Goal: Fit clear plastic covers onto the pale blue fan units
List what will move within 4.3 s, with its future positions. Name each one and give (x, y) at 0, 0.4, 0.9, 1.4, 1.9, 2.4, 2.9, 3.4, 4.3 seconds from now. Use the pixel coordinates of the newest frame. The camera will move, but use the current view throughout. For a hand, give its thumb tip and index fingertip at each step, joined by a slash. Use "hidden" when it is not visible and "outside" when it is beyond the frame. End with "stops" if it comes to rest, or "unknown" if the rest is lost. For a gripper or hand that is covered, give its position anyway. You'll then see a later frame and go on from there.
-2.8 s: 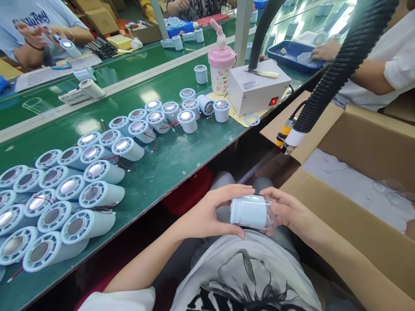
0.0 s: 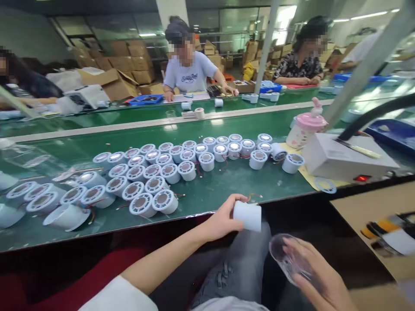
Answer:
pale blue fan unit: (248, 216) (264, 249) (269, 242) (269, 245) (278, 249) (282, 257) (282, 261) (281, 262) (282, 254)
clear plastic cover: (293, 261) (291, 244) (290, 256) (285, 255) (289, 255) (293, 263) (294, 267) (294, 269) (293, 262)
left hand: (246, 226)/(248, 205) (278, 241)/(274, 231) (279, 261)/(282, 236) (276, 279)/(283, 242) (282, 270)/(285, 234) (278, 290)/(293, 239) (275, 292)/(293, 241) (274, 293)/(293, 244) (280, 276)/(286, 236)
right hand: (292, 269)/(283, 241) (289, 255)/(277, 227) (284, 264)/(288, 268) (287, 257)/(285, 266) (294, 276)/(290, 246) (297, 289)/(296, 250) (300, 279)/(295, 252) (299, 253)/(290, 258) (298, 274)/(295, 247)

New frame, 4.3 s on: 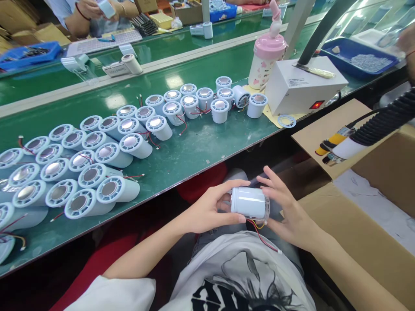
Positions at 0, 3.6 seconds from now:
left hand: (248, 223)/(251, 185) outside/(411, 178)
right hand: (264, 211)/(259, 192) outside

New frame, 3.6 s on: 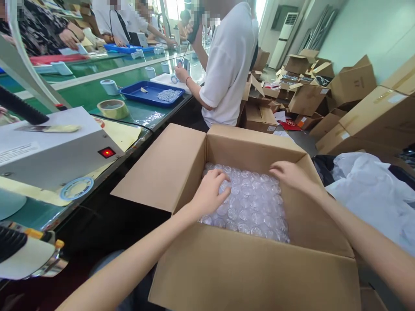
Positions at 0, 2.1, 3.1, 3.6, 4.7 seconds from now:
bunch of thin plastic film: hidden (226, 174) (228, 167) (219, 167) (230, 168)
left hand: (227, 191)/(227, 186) (230, 169)/(228, 170) (235, 168)/(232, 165) (222, 168)/(220, 164) (225, 164)/(225, 165)

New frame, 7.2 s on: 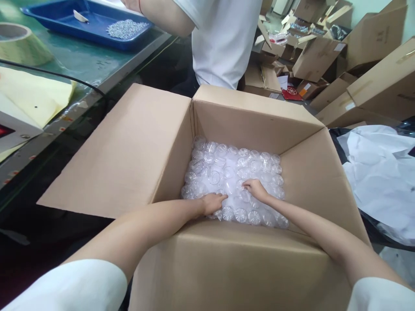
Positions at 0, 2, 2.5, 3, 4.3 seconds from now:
bunch of thin plastic film: (224, 197) (237, 181) (236, 173) (236, 173) (243, 169)
left hand: (222, 211)/(224, 206) (236, 174)/(233, 170) (231, 165)/(228, 162) (233, 160)/(230, 159) (243, 156)/(240, 160)
right hand: (239, 186)/(240, 186) (259, 171)/(261, 174) (257, 168)/(261, 169) (256, 168)/(261, 169) (253, 156)/(252, 161)

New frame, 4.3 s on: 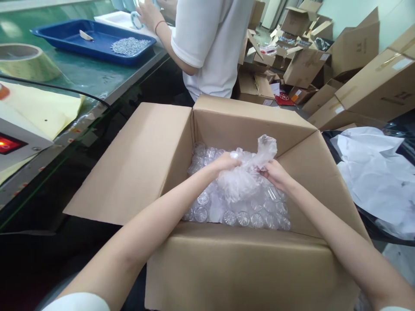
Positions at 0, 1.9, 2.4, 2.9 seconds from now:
bunch of thin plastic film: (245, 173) (195, 212) (197, 203) (207, 209)
left hand: (244, 159)/(241, 164) (208, 189)/(203, 188) (218, 192)/(214, 190) (211, 188)/(208, 191)
right hand: (254, 159)/(252, 165) (236, 225)/(234, 223) (238, 215)/(235, 209) (235, 200)/(237, 200)

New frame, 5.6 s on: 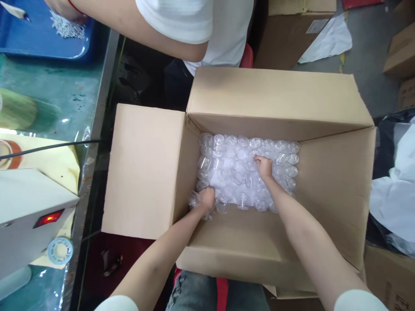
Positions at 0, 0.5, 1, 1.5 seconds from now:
bunch of thin plastic film: (202, 205) (219, 208) (233, 215) (227, 212)
left hand: (221, 192)/(219, 188) (231, 196)/(230, 195) (246, 204)/(245, 197) (232, 188)/(231, 192)
right hand: (251, 156)/(252, 156) (252, 180)/(252, 183) (239, 198)/(239, 199) (257, 186)/(257, 180)

